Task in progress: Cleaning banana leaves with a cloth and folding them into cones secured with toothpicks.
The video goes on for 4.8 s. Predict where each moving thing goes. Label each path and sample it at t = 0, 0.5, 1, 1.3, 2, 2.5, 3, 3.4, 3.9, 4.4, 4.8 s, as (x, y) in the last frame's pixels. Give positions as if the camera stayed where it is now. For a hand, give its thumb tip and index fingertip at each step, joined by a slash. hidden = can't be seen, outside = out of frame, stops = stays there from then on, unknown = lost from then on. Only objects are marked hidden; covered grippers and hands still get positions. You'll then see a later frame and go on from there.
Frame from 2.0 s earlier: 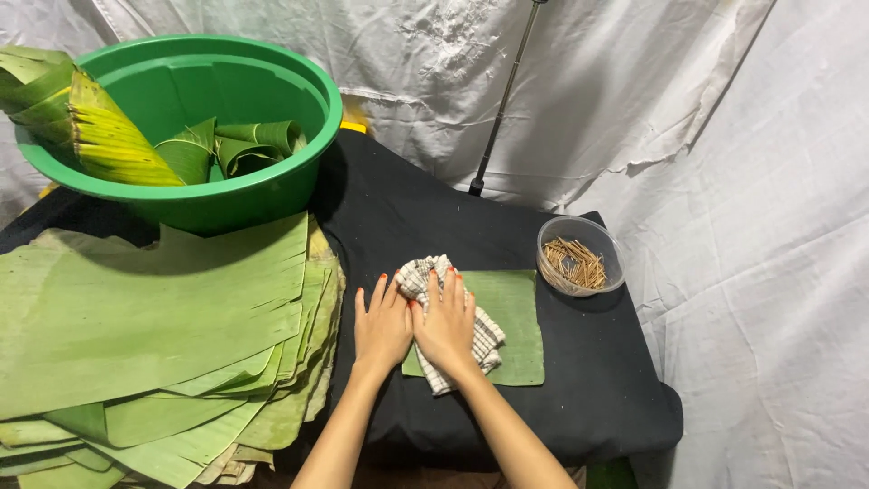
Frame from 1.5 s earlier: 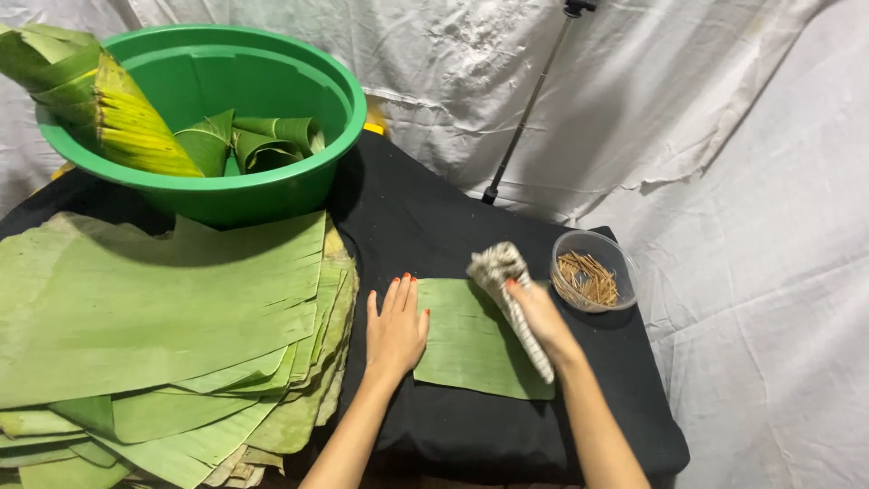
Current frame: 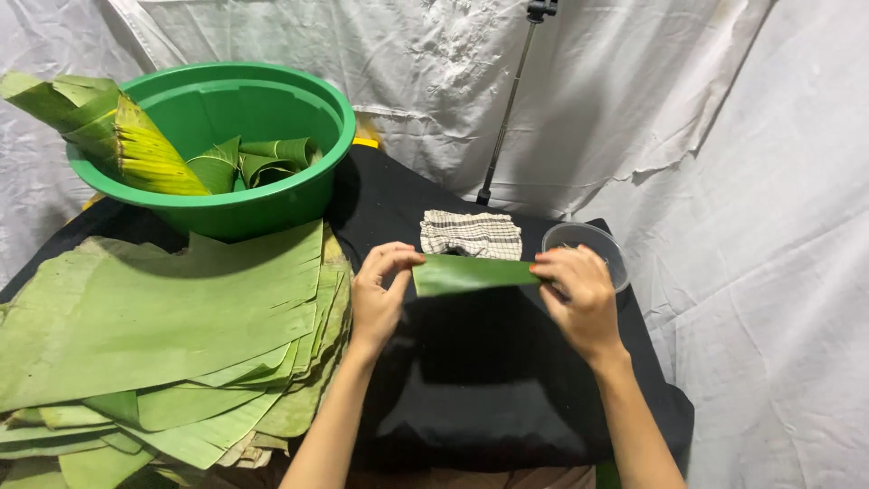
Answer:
white checked cloth: (471, 235) (471, 235) (474, 233) (501, 201) (507, 261) (489, 309) (475, 320) (495, 333) (539, 324) (484, 212) (470, 231)
small banana leaf piece: (475, 274) (475, 324) (472, 325) (472, 326) (471, 332) (461, 348) (488, 333) (465, 332) (472, 330) stops
left hand: (412, 269)/(423, 262) (418, 318)/(421, 293) (427, 319)/(414, 308) (423, 318)/(416, 289) (414, 318)/(413, 299) (411, 318)/(413, 288) (409, 318)/(413, 287) (409, 316)/(413, 287) (409, 315)/(415, 289) (419, 315)/(415, 290) (419, 316)/(413, 289)
right hand: (541, 282)/(532, 270) (509, 349)/(503, 344) (452, 247)/(450, 223) (503, 224)/(516, 199) (516, 284)/(524, 261) (450, 313)/(453, 286) (434, 328)/(443, 292) (449, 332)/(465, 301) (499, 318)/(514, 289) (480, 218)/(466, 196) (472, 270)/(469, 248)

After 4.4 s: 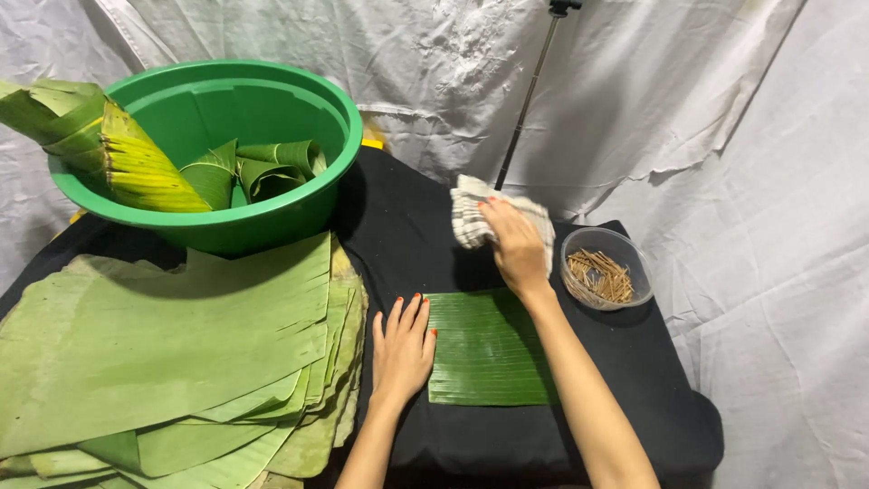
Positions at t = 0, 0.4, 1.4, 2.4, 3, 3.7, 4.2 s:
white checked cloth: (500, 220) (484, 241) stops
small banana leaf piece: (490, 348) (492, 349) (504, 351) (495, 329) (494, 326) (489, 344) (485, 307)
left hand: (431, 331)/(426, 303) (432, 332)/(424, 303) (445, 333)/(430, 308) (431, 322)/(416, 305) (444, 336)/(438, 310) (419, 363)/(419, 337) (430, 323)/(431, 300)
right hand: (495, 227)/(481, 204) (486, 280)/(482, 257) (531, 343)/(556, 312) (518, 365)/(517, 348) (536, 298)/(540, 294) (534, 299)/(535, 298) (543, 320)/(540, 310)

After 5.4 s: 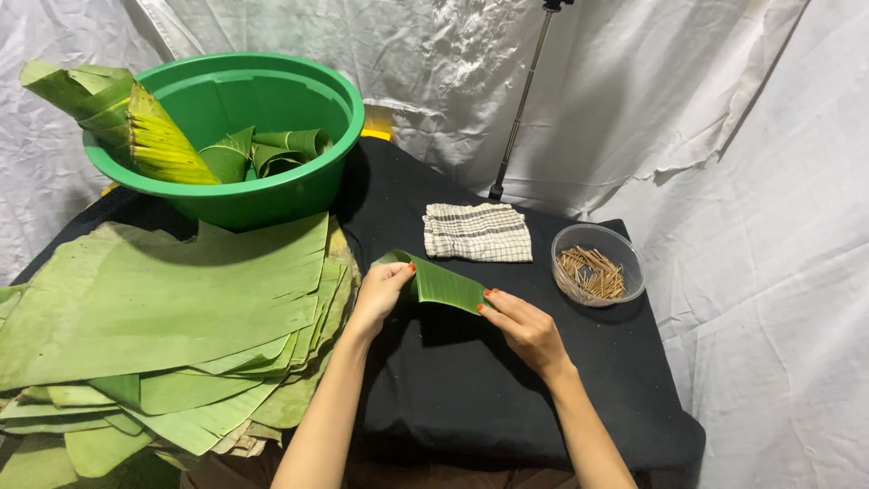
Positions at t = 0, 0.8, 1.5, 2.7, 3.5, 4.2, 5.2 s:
small banana leaf piece: (441, 283) (430, 277) (442, 278) (445, 281) (443, 287) (462, 275) (459, 290)
left hand: (410, 270)/(419, 276) (426, 271)/(436, 280) (452, 304)/(455, 280) (466, 303)/(451, 308) (457, 302)/(451, 299) (435, 294)/(416, 256) (466, 283)/(461, 290)
right hand: (495, 307)/(477, 305) (455, 323)/(448, 276) (444, 341)/(464, 255) (457, 316)/(474, 272) (461, 323)/(472, 282) (460, 315)/(475, 292) (456, 321)/(478, 300)

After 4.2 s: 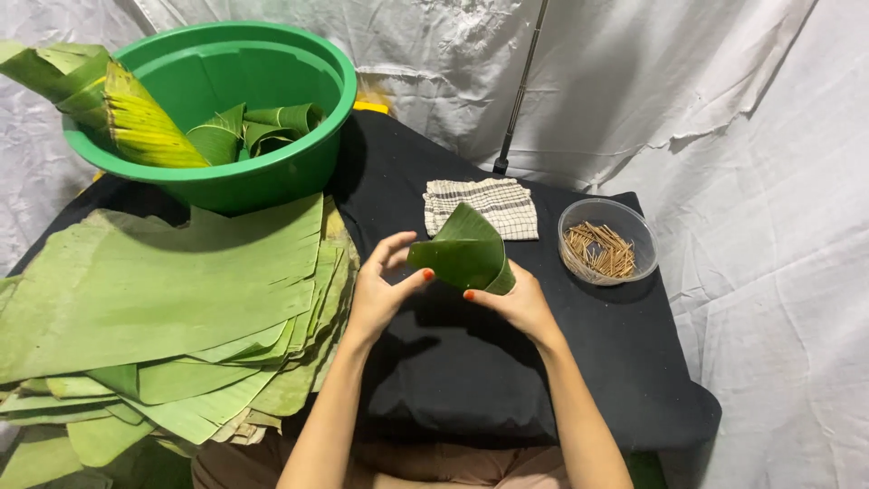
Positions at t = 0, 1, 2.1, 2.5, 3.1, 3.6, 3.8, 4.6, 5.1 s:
small banana leaf piece: (463, 254) (461, 269) (459, 269) (458, 274) (446, 264) (436, 267) (435, 268) (437, 269) (439, 260)
left hand: (434, 275)/(414, 236) (467, 263)/(462, 270) (461, 275)/(452, 287) (472, 275)/(460, 297) (442, 276)/(440, 280) (431, 254)/(422, 264) (427, 249)/(420, 259) (433, 247)/(426, 253) (434, 251)/(429, 259)
right hand: (462, 295)/(477, 271) (459, 301)/(482, 279) (459, 311)/(478, 282) (483, 307)/(488, 278) (467, 310)/(471, 258) (471, 292)/(466, 250) (471, 288)/(465, 252) (482, 285)/(452, 268) (484, 278)/(456, 264)

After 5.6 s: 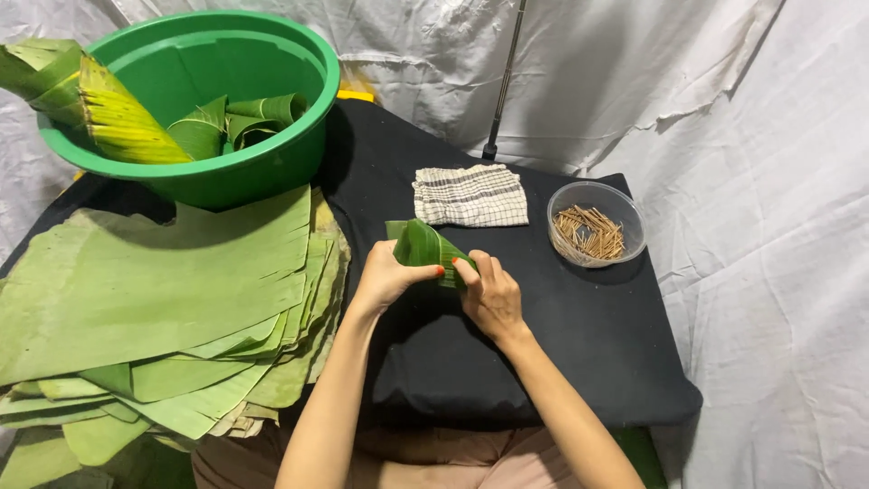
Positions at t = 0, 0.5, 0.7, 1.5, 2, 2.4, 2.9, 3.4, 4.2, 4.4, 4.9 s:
small banana leaf piece: (428, 253) (441, 246) (439, 246) (433, 257) (431, 257) (431, 253) (430, 255) (488, 218) (546, 208) (536, 207) (534, 209)
left hand: (450, 272)/(434, 261) (436, 254)/(418, 224) (426, 253)/(421, 254) (424, 253)/(426, 270) (448, 280)/(433, 265) (448, 269)/(413, 242) (442, 272)/(410, 248) (505, 238)/(477, 210) (561, 222)/(531, 205) (553, 218)/(521, 204) (552, 221)/(522, 210)
right hand: (467, 272)/(458, 260) (472, 273)/(463, 247) (469, 274)/(462, 246) (450, 295)/(454, 252) (447, 298)/(452, 253) (470, 273)/(459, 259) (468, 274)/(459, 260) (535, 243)/(524, 230) (645, 231)/(640, 222) (627, 241)/(620, 242) (601, 240)/(600, 247)

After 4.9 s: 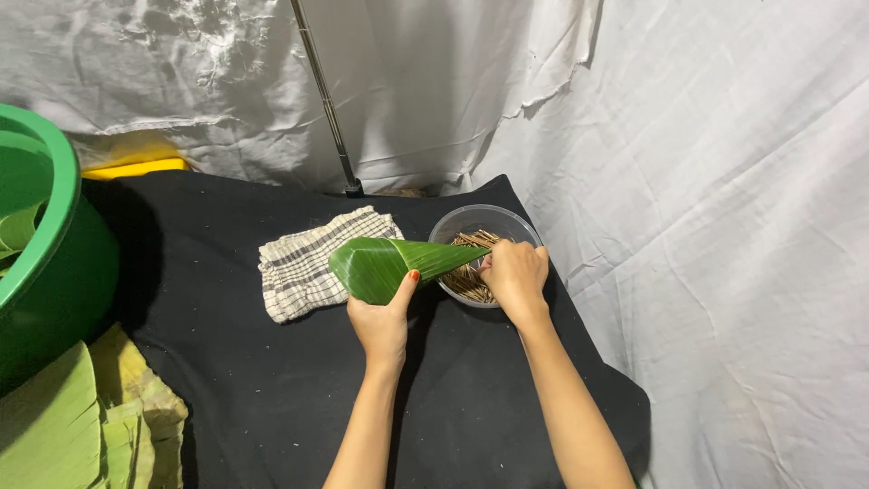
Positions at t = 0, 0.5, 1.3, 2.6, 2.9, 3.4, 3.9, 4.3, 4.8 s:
small banana leaf piece: (396, 266) (396, 267) (396, 265) (344, 314) (303, 390) (272, 396) (270, 392) stops
wooden toothpick: hidden hidden hidden (435, 313) (343, 385) (306, 406) (296, 414) (311, 401) (295, 411)
left hand: (421, 277)/(385, 270) (420, 275)/(386, 268) (419, 275)/(387, 268) (367, 333)/(342, 313) (319, 408)/(304, 392) (303, 408)/(284, 380) (305, 407)/(285, 375) (306, 403)/(287, 374) (306, 397)/(289, 372)
right hand: (490, 267)/(491, 276) (489, 274)/(487, 282) (486, 273)/(486, 276) (440, 315)/(442, 302) (354, 388)/(343, 371) (319, 402)/(299, 399) (315, 400)/(300, 407) (322, 401)/(318, 399) (309, 408)/(304, 417)

